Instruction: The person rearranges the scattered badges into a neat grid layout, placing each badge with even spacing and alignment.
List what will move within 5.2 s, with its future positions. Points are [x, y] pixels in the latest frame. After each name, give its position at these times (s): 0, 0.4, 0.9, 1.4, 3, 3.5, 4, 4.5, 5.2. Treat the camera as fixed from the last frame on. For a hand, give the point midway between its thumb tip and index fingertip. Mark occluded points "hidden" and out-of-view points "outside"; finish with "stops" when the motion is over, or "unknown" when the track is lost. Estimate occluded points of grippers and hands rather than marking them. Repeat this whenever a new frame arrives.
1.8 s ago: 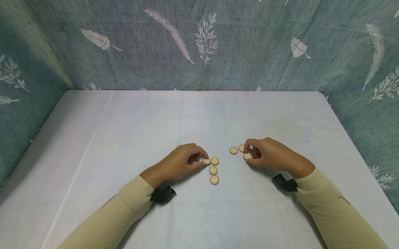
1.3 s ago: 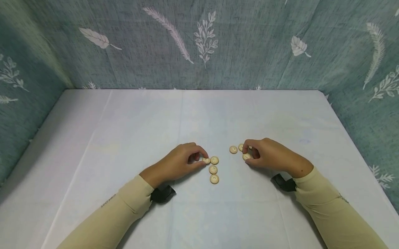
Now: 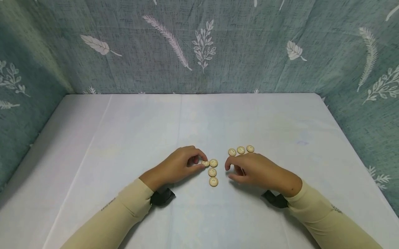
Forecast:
right hand: [224, 174] [221, 179] [220, 179] [219, 180] [219, 178] [219, 178] [219, 178] [220, 182] [216, 184]

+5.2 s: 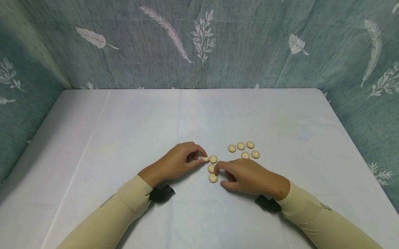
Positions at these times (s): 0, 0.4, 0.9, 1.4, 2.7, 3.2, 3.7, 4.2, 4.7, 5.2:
round cream button badge: [213, 178] [213, 178] [216, 181] [219, 182] [225, 179] [225, 179] [223, 178] [223, 178] stops
right hand: [213, 179] [210, 180] [211, 181] [215, 182] [221, 178] [220, 178] [219, 178] stops

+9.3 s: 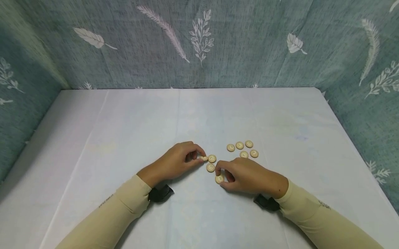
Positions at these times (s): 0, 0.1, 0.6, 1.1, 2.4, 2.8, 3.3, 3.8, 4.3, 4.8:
round cream button badge: [219, 179] [220, 180] [225, 172] [232, 161] hidden [232, 158] stops
right hand: [214, 180] [215, 180] [221, 172] [228, 161] [211, 173] [207, 178] [207, 177] [208, 176] stops

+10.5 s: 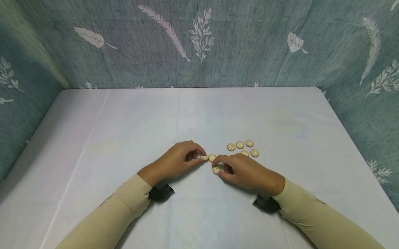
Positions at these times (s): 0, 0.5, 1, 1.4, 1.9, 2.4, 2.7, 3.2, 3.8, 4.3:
round cream button badge: [216, 170] [216, 171] [217, 171] [218, 172] [223, 164] [227, 158] [229, 155] [230, 151] [230, 152] [228, 154]
right hand: [211, 170] [211, 172] [211, 171] [212, 172] [217, 164] [221, 159] [223, 156] stops

